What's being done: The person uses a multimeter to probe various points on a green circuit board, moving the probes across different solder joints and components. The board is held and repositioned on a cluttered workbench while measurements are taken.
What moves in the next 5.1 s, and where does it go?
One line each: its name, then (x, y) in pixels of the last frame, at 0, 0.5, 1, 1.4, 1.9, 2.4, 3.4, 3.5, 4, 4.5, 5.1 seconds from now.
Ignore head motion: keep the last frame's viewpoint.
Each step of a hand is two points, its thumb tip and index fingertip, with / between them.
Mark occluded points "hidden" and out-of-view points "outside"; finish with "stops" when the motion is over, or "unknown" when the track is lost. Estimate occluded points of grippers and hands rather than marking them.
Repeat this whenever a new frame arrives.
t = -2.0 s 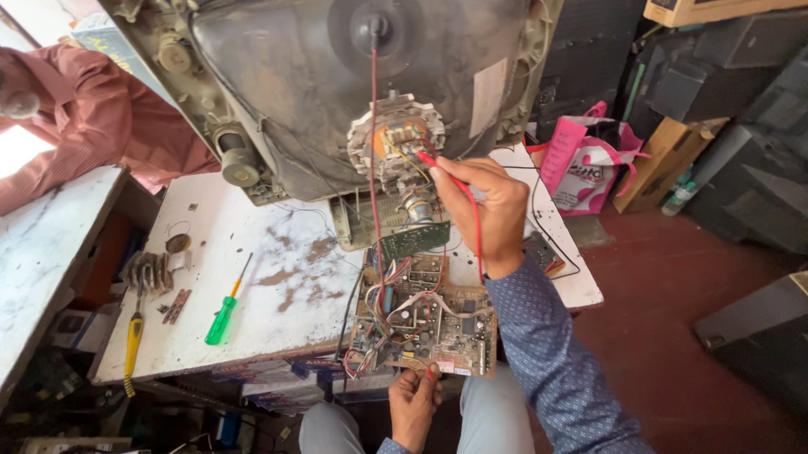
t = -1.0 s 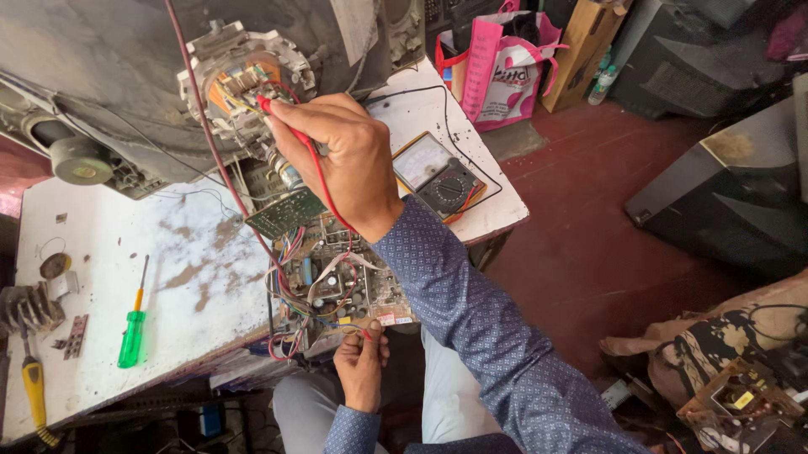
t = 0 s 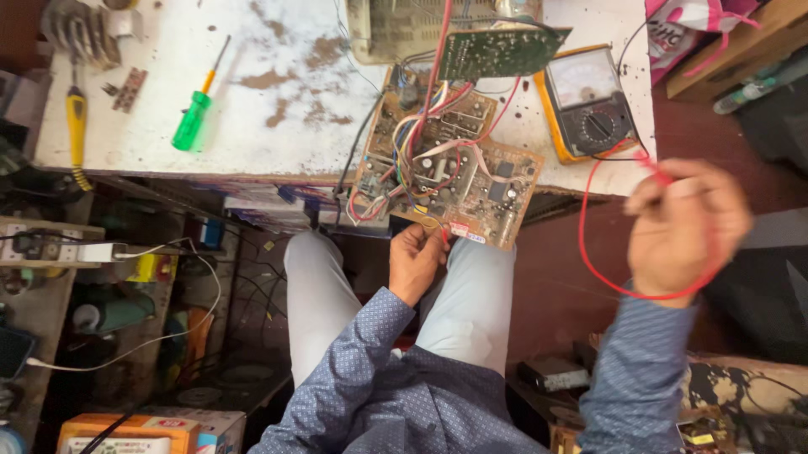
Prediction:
red multimeter probe: (659, 175) (559, 238) (554, 237) (547, 233) (546, 228) (544, 230) (558, 224) (558, 224) (562, 214) (569, 215) (585, 250)
left hand: (444, 230)/(446, 239) (445, 232)/(449, 238) (446, 234)/(449, 242) (442, 231)/(445, 245) (445, 224)/(448, 234) (452, 222)/(456, 232) (406, 242)/(404, 246) (386, 238)/(382, 238) (356, 217)/(356, 205) (304, 183)/(299, 166) (331, 72)/(355, 65)
right hand: (682, 182)/(669, 178) (568, 244)/(567, 234) (534, 252)/(541, 242) (528, 247)/(536, 237) (511, 252)/(533, 232) (509, 252)/(531, 230) (522, 235)/(546, 215) (520, 233)/(543, 214) (525, 228)/(547, 210) (537, 225)/(556, 209) (568, 261)/(574, 242)

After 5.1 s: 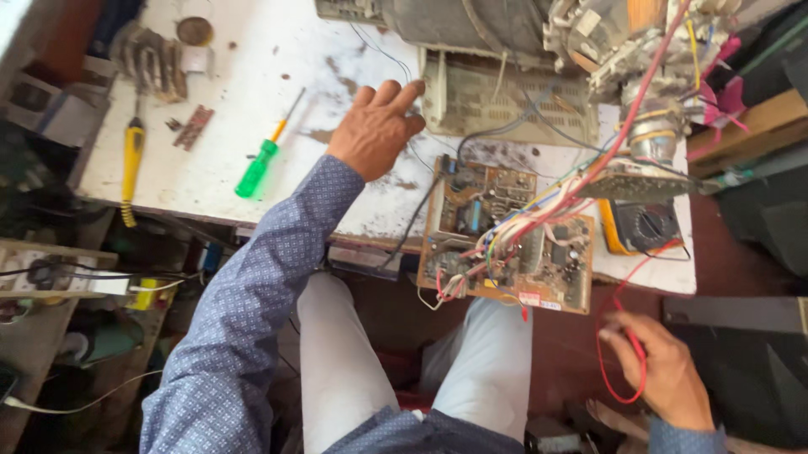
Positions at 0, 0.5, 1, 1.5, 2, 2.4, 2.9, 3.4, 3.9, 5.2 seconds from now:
large green and brown circuit board: (508, 240) (508, 240) (508, 240) (508, 240) (508, 240) (508, 240) (508, 240) (508, 240) (511, 246) (469, 243)
thin blue-grey wire: (404, 76) (421, 121) (436, 111) (435, 112) (432, 110) (367, 111) (309, 129) (310, 155) stops
left hand: (393, 128)/(417, 123) (419, 126)/(417, 125) (434, 106)/(427, 106) (431, 112)/(427, 109) (424, 112)/(424, 109) (359, 108)/(363, 108) (272, 119)/(300, 110) (383, 279)/(390, 265) (402, 295)/(416, 280) (334, 152)/(342, 149)
right hand: (610, 337)/(616, 319) (646, 263)/(646, 251) (501, 182)/(498, 167) (510, 171)/(510, 166) (515, 170)/(513, 162) (554, 158)/(549, 146) (650, 269)/(649, 265) (577, 308)/(606, 267) (575, 310)/(588, 256) (596, 271)/(578, 276)

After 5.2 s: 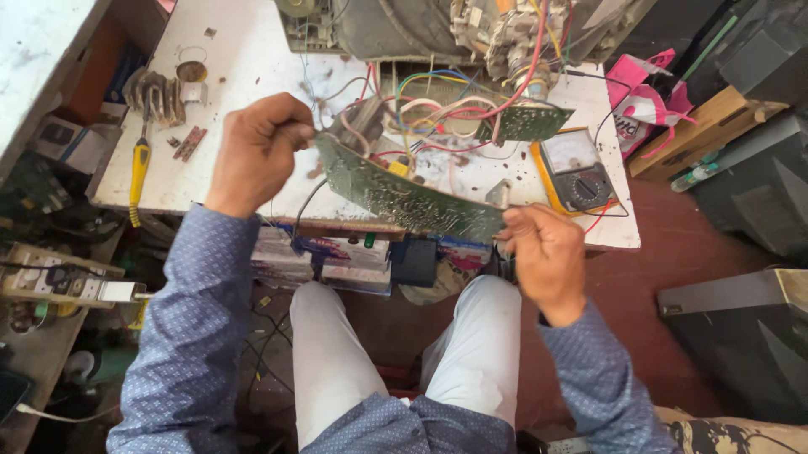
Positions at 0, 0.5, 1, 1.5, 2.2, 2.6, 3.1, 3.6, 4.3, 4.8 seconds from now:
large green and brown circuit board: (410, 195) (415, 179) (462, 175) (468, 175) (459, 171) (455, 162) stops
black power cord: (304, 206) (304, 206) (304, 206) (304, 206) (304, 206) (304, 206) (304, 206) (304, 206) (320, 208) (339, 205)
left hand: (302, 131)/(308, 127) (318, 105)/(318, 103) (389, 114)/(387, 110) (403, 108)/(397, 111) (406, 89)/(400, 90) (368, 184)/(363, 186) (400, 314)/(400, 311) (383, 289)/(376, 256) (322, 233)/(315, 225) (362, 257)/(346, 238)
right hand: (511, 208)/(507, 223) (515, 176)/(504, 207) (561, 133)/(554, 172) (564, 142)/(558, 176) (547, 174)/(537, 197) (580, 243)/(565, 246) (521, 274)/(531, 259) (521, 309)/(517, 311) (399, 239)/(399, 225) (366, 234)/(377, 207)

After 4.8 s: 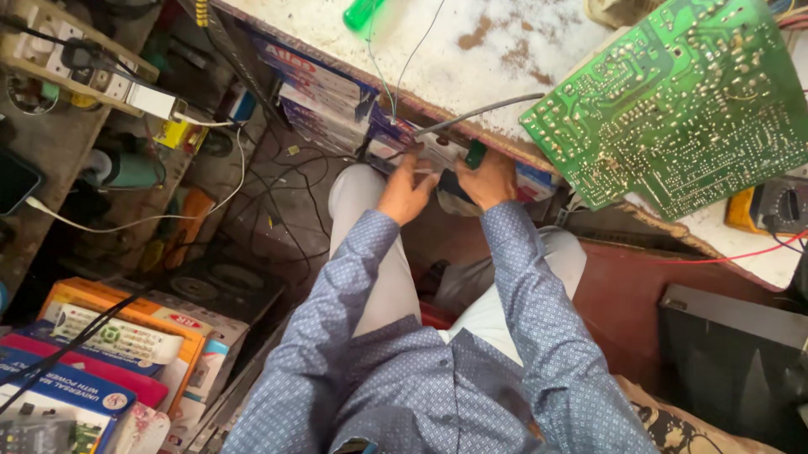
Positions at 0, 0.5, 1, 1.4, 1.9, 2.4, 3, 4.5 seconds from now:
black power cord: (461, 119) (470, 135) stops
wooden tool drawer: (442, 141) (436, 150) (425, 147) (440, 167) (446, 170) (450, 179) stops
dark green-handled tool: (475, 154) (473, 185) (473, 190) (466, 179) stops
red-handled brush: hidden hidden hidden hidden (520, 325) (659, 197) (689, 223) (641, 273)
left hand: (433, 177)/(422, 145) (433, 167)/(438, 168) (462, 194)/(462, 200) (445, 162)/(437, 171) (439, 183)/(413, 164) (415, 214)/(403, 194) (424, 238)/(418, 218) (428, 248)/(424, 228)
right hand: (452, 153)/(480, 125) (458, 195)/(478, 169) (473, 151)/(488, 155) (470, 159)/(494, 155) (513, 357)/(506, 325) (638, 188)/(667, 164) (648, 233)/(658, 231) (622, 279)/(639, 274)

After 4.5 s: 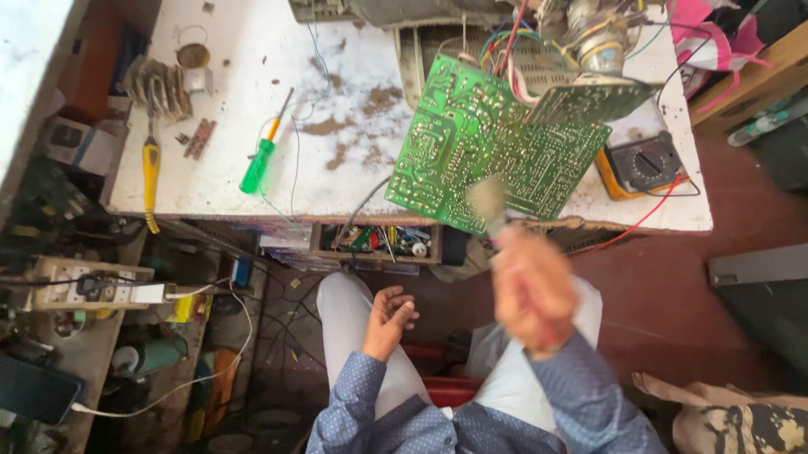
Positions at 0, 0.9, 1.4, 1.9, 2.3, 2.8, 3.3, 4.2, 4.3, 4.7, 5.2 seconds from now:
red multimeter probe: hidden hidden hidden hidden hidden hidden (653, 285) (501, 250) (503, 248) (522, 224) (518, 234)
red-handled brush: (508, 246) (415, 245) hidden hidden hidden hidden hidden hidden hidden hidden hidden
left hand: (409, 305)/(401, 289) (417, 286)/(389, 285) (410, 271)/(398, 256) (388, 259)/(381, 249) (399, 251)/(399, 242) (331, 160)/(328, 153) (329, 152)/(328, 155) stops
right hand: (501, 257)/(504, 248) (418, 235)/(411, 219) (583, 273)/(587, 264) (557, 257)/(557, 251) (558, 255)/(564, 248) (580, 343)/(588, 349) (677, 300)/(669, 282) (491, 244)/(499, 242) (493, 242)/(503, 241) (514, 221)/(528, 216) (511, 232)/(524, 230)

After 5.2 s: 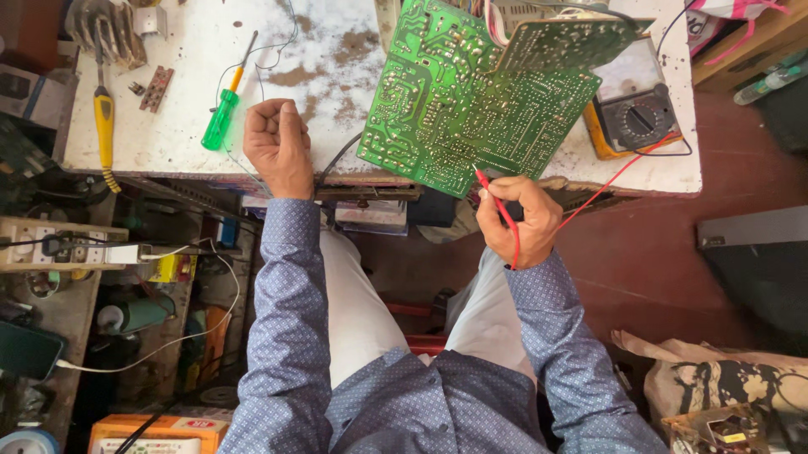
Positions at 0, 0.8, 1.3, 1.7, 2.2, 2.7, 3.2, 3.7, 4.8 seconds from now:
red multimeter probe: (491, 193) (473, 166) (490, 170) (520, 166) (478, 150) (470, 139) (463, 127) (463, 128) (480, 130)
right hand: (484, 190)/(498, 188) (467, 164)/(477, 163) (480, 166)/(493, 163) (514, 164)/(526, 156) (471, 150)/(484, 148) (463, 138)/(476, 139) (455, 127)/(467, 124) (454, 128)/(465, 123) (471, 129)/(479, 120)

